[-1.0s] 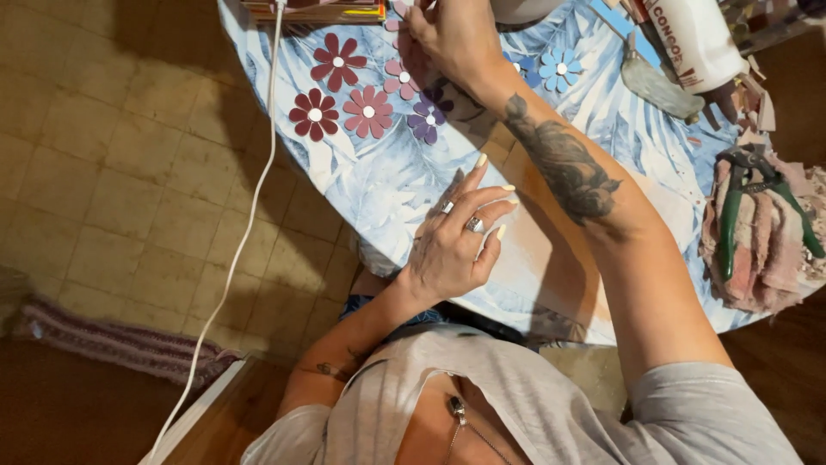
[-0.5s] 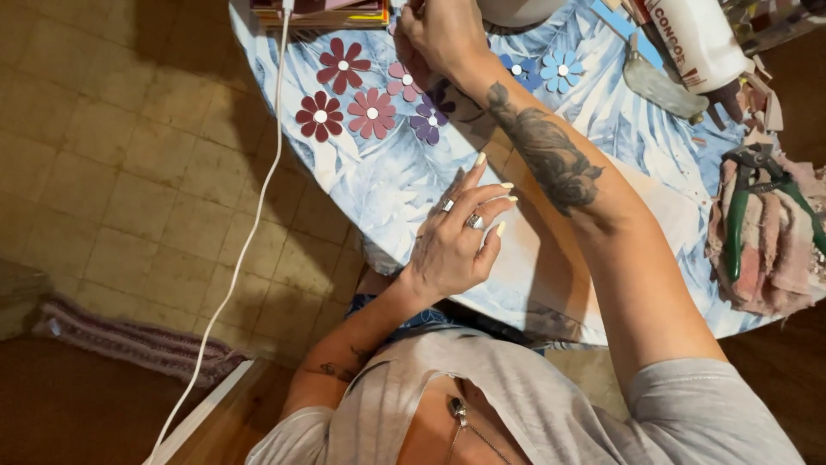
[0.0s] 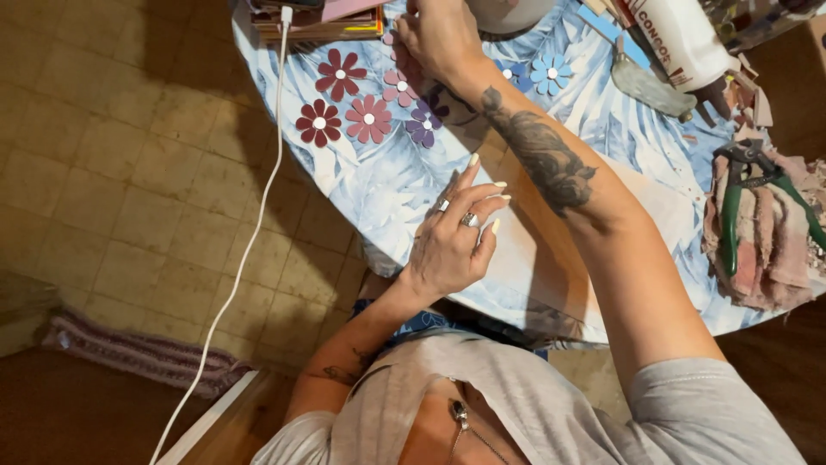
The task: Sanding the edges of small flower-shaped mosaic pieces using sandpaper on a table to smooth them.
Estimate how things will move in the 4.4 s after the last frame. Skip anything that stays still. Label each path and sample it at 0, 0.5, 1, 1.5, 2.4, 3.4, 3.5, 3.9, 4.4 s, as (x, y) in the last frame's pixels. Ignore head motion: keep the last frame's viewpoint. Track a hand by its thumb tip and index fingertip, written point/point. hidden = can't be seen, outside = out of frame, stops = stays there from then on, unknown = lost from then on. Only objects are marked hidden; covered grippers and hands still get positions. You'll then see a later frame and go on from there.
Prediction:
small pink petal-shaped mosaic piece: hidden (497, 87) (599, 254) (600, 268) hidden hidden hidden hidden hidden
left hand: (487, 220)/(500, 207) (488, 215)/(483, 184) (578, 260)/(595, 244) (596, 284)/(610, 251) (558, 316)/(568, 279) (555, 334)/(566, 278) (556, 336)/(568, 279) (551, 338)/(577, 280) (556, 347)/(573, 279)
right hand: (407, 15)/(416, 20) (477, 101)/(489, 106) (587, 245)/(589, 246) (607, 265)/(592, 278) (586, 249)/(592, 252) (570, 227)/(576, 224) (599, 288)/(605, 286) (559, 158)/(562, 159) (559, 201)/(566, 198)

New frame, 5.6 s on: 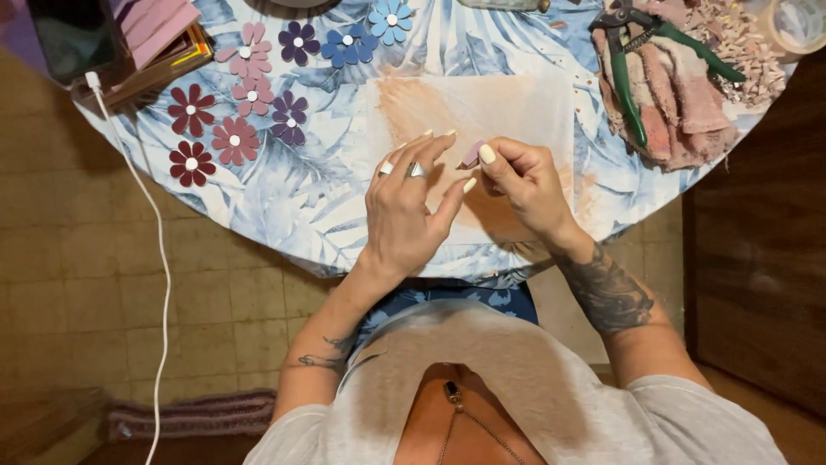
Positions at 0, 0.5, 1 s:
small pink petal-shaped mosaic piece: (471, 155) (475, 168) (473, 174)
left hand: (465, 183)/(451, 139) (465, 177)/(468, 169) (477, 189)/(465, 163)
right hand: (480, 150)/(466, 169) (482, 158)/(478, 182) (480, 168)/(484, 199)

